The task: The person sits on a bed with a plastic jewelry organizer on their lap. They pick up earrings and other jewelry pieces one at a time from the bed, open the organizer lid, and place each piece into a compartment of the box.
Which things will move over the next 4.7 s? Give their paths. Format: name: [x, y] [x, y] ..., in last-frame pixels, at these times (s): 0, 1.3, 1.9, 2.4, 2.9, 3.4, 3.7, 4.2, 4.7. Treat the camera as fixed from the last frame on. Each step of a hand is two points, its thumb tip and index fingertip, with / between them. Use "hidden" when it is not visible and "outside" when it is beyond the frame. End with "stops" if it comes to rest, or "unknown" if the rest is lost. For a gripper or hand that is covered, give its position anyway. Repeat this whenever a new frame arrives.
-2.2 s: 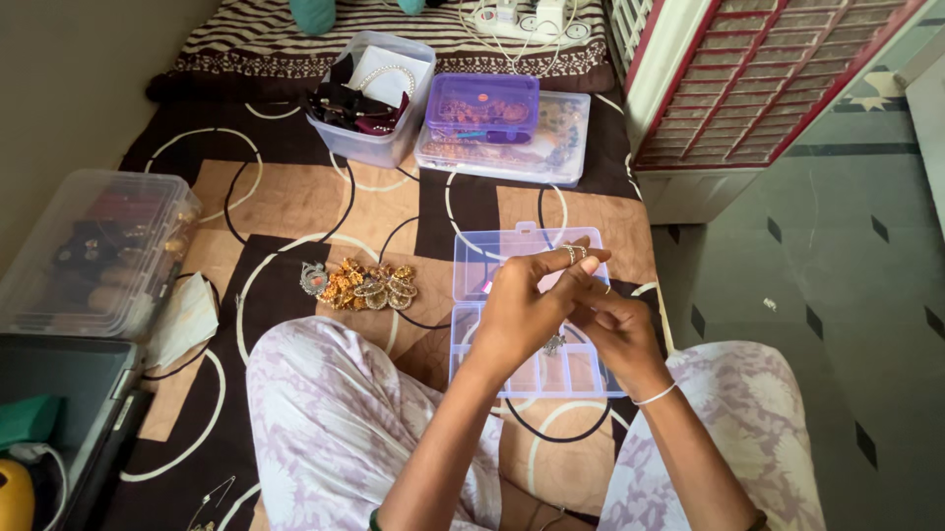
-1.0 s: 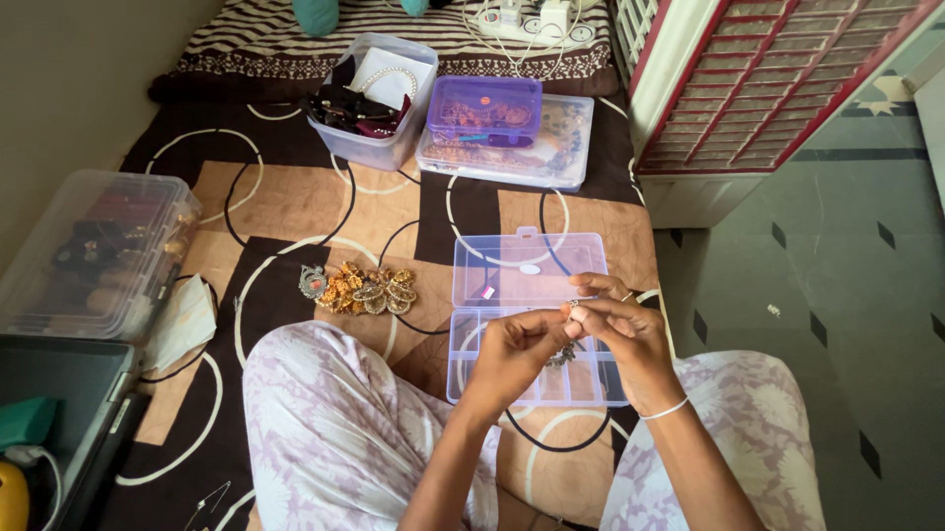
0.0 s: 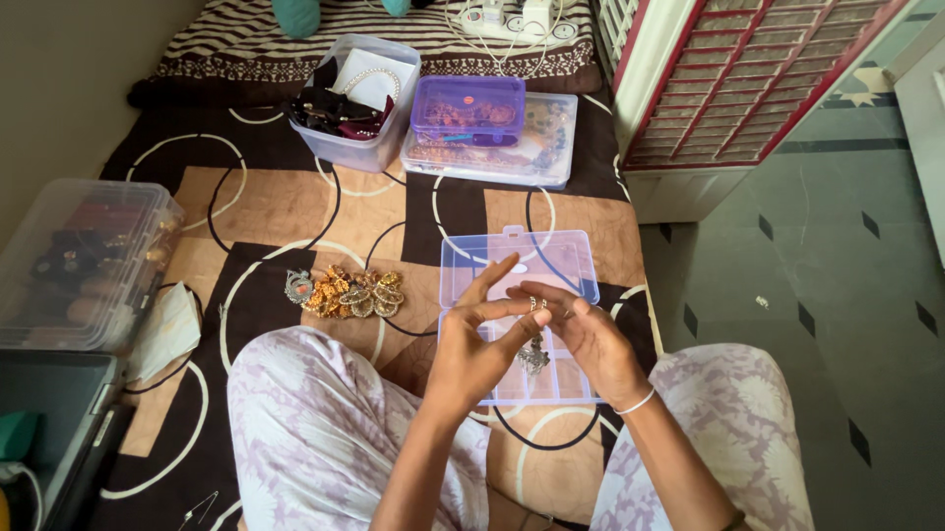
silver dangling earrings: [533, 351] [507, 363] [523, 374] [529, 367] [521, 368] [504, 366] stops
left hand: [547, 319]/[541, 305] [464, 288]/[471, 293] [479, 326]/[488, 350] [482, 319]/[525, 355] [486, 332]/[536, 331] [457, 323]/[510, 310] [449, 320]/[505, 307] [478, 323]/[496, 305] [479, 325]/[493, 307]
right hand: [582, 304]/[532, 295] [512, 374]/[490, 360] [523, 387]/[499, 372] [528, 370]/[504, 360] [524, 360]/[504, 354] [517, 373]/[499, 376] [515, 373]/[504, 385] [513, 378]/[507, 388] [517, 363]/[520, 373]

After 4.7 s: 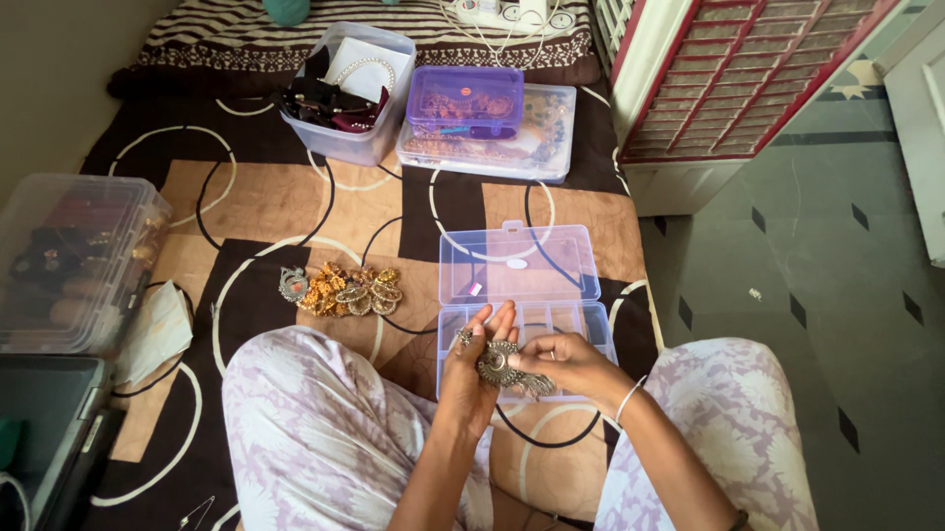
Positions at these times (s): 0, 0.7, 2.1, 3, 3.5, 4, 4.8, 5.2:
silver dangling earrings: [502, 366] [492, 356] [509, 350] [498, 359] [495, 350] [500, 358] [529, 375] [532, 376]
left hand: [476, 325]/[490, 306] [476, 319]/[488, 297] [495, 344]/[529, 335] [472, 335]/[514, 310] [485, 327]/[503, 304] [467, 327]/[518, 310] [517, 346]/[525, 321] [511, 339]/[521, 318]
right hand: [515, 363]/[518, 372] [518, 358]/[518, 338] [529, 353]/[527, 345] [521, 367]/[517, 365] [527, 336]/[537, 354] [542, 329]/[511, 349] [539, 334]/[511, 345] [537, 340]/[515, 347]

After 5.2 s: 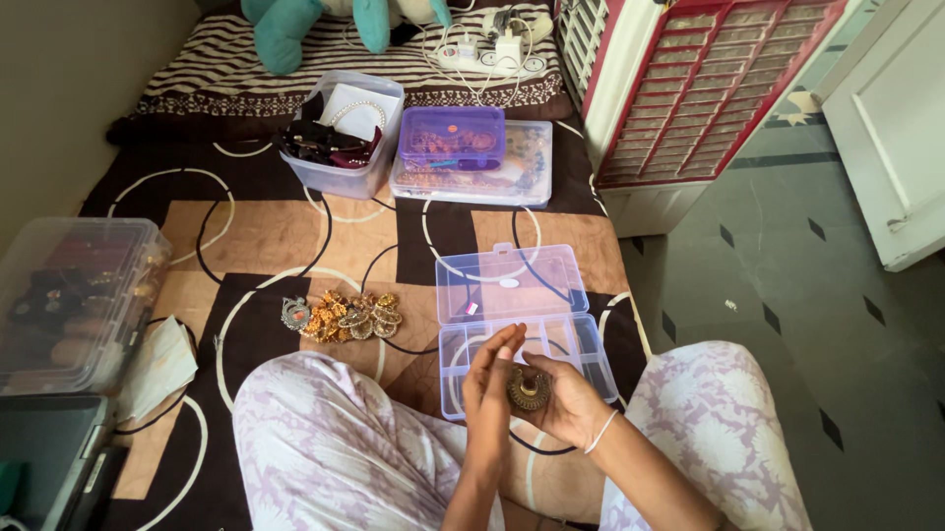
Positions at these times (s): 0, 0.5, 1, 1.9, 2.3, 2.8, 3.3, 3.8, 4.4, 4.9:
silver dangling earrings: [527, 388] [538, 377] [612, 334] [582, 330] stops
left hand: [506, 351]/[514, 332] [425, 317]/[452, 308] [418, 327]/[449, 318] [424, 330]/[455, 327] stops
right hand: [530, 353]/[509, 361] [543, 369]/[513, 354] [616, 328]/[600, 314] [577, 332]/[579, 318] [575, 330]/[579, 316] [599, 330]/[594, 322] [596, 341]/[592, 329] [584, 340]/[587, 317] [596, 332]/[598, 323] [587, 331]/[595, 320]

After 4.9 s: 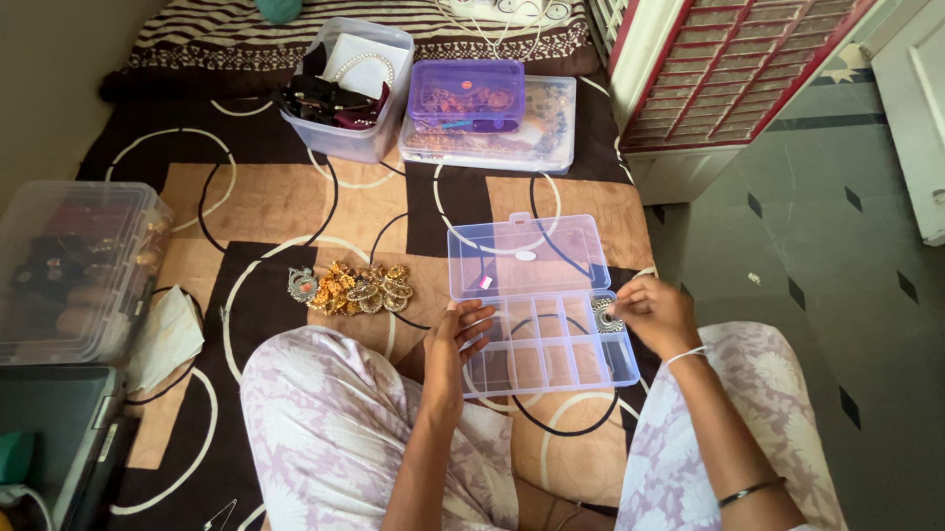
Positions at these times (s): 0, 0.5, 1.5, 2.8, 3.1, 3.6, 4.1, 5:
clear lilac compartment organizer box: [537, 302] [536, 304] [538, 303] [536, 303] [535, 301] [534, 305] [537, 309] [540, 348]
left hand: [451, 305]/[479, 305] [452, 305]/[482, 306] [453, 305]/[482, 307] [454, 305]/[482, 307] [453, 304]/[482, 307] [427, 310]/[457, 311] [412, 322]/[442, 319] [441, 325]/[434, 323]
right hand: [612, 309]/[621, 298] [615, 319]/[618, 300] [614, 302]/[610, 294] [607, 318]/[609, 291] [606, 306]/[610, 290] [625, 281]/[621, 258] [620, 290]/[618, 271] [629, 322]/[620, 315]

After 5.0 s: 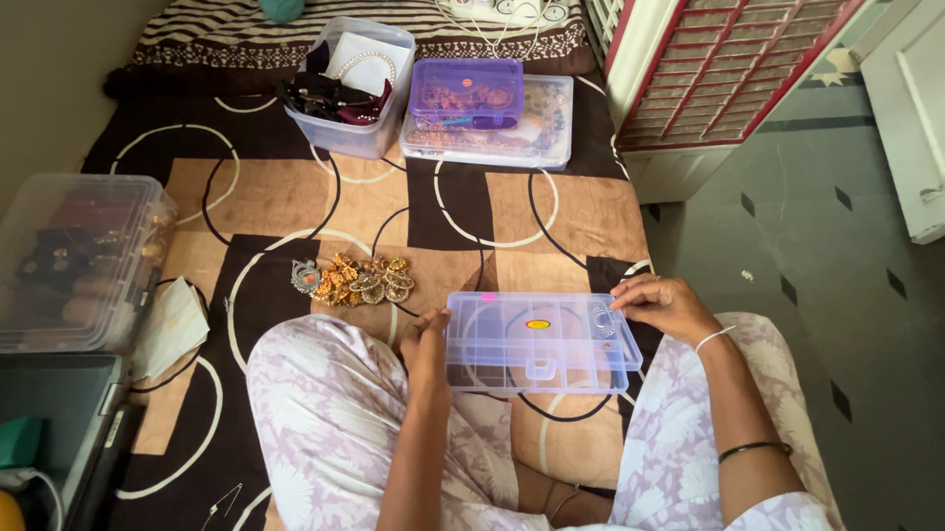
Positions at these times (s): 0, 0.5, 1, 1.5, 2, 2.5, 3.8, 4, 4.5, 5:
clear lilac compartment organizer box: [539, 339] [538, 342] [537, 339] [537, 310] [538, 309] [534, 304] [536, 301] stops
left hand: [442, 317]/[435, 315] [439, 320]/[442, 317] [404, 319]/[440, 313] [408, 321]/[443, 313] [409, 320]/[447, 313] [410, 319]/[451, 310] [454, 321]/[452, 309] [492, 313]/[487, 303] [496, 313]/[492, 316] [489, 316]/[486, 309]
right hand: [625, 314]/[617, 307] [625, 332]/[608, 306] [619, 305]/[608, 292] [612, 288]/[606, 279] [620, 279]/[618, 267] [618, 283]/[612, 266] [606, 289]/[611, 268] stops

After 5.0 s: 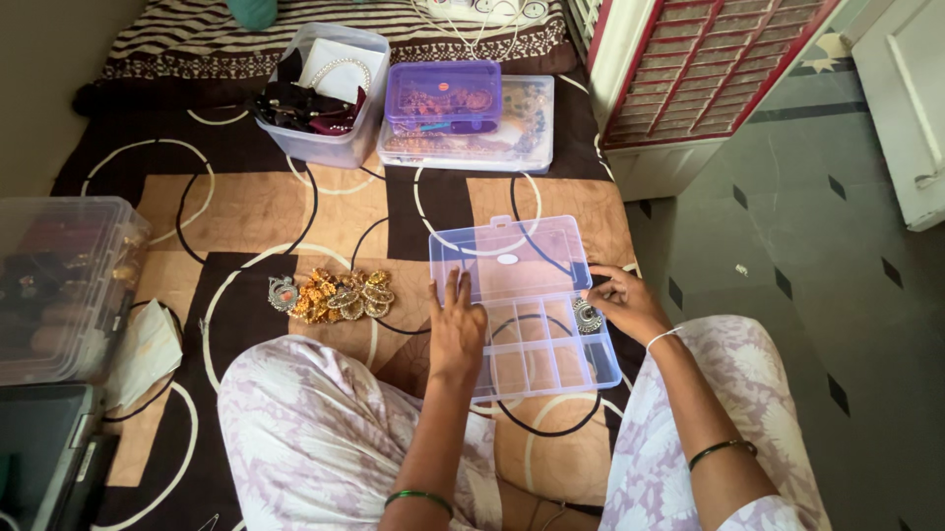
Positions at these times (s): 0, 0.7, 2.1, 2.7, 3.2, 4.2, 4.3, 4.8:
small pink tag: hidden hidden [468, 321] hidden hidden [460, 301] stops
left hand: [470, 327]/[467, 321] [480, 326]/[475, 319] [477, 325]/[471, 315] [479, 334]/[470, 324] [475, 336]/[460, 333] [440, 314]/[442, 295] [416, 303]/[417, 280] [316, 291]/[293, 301]

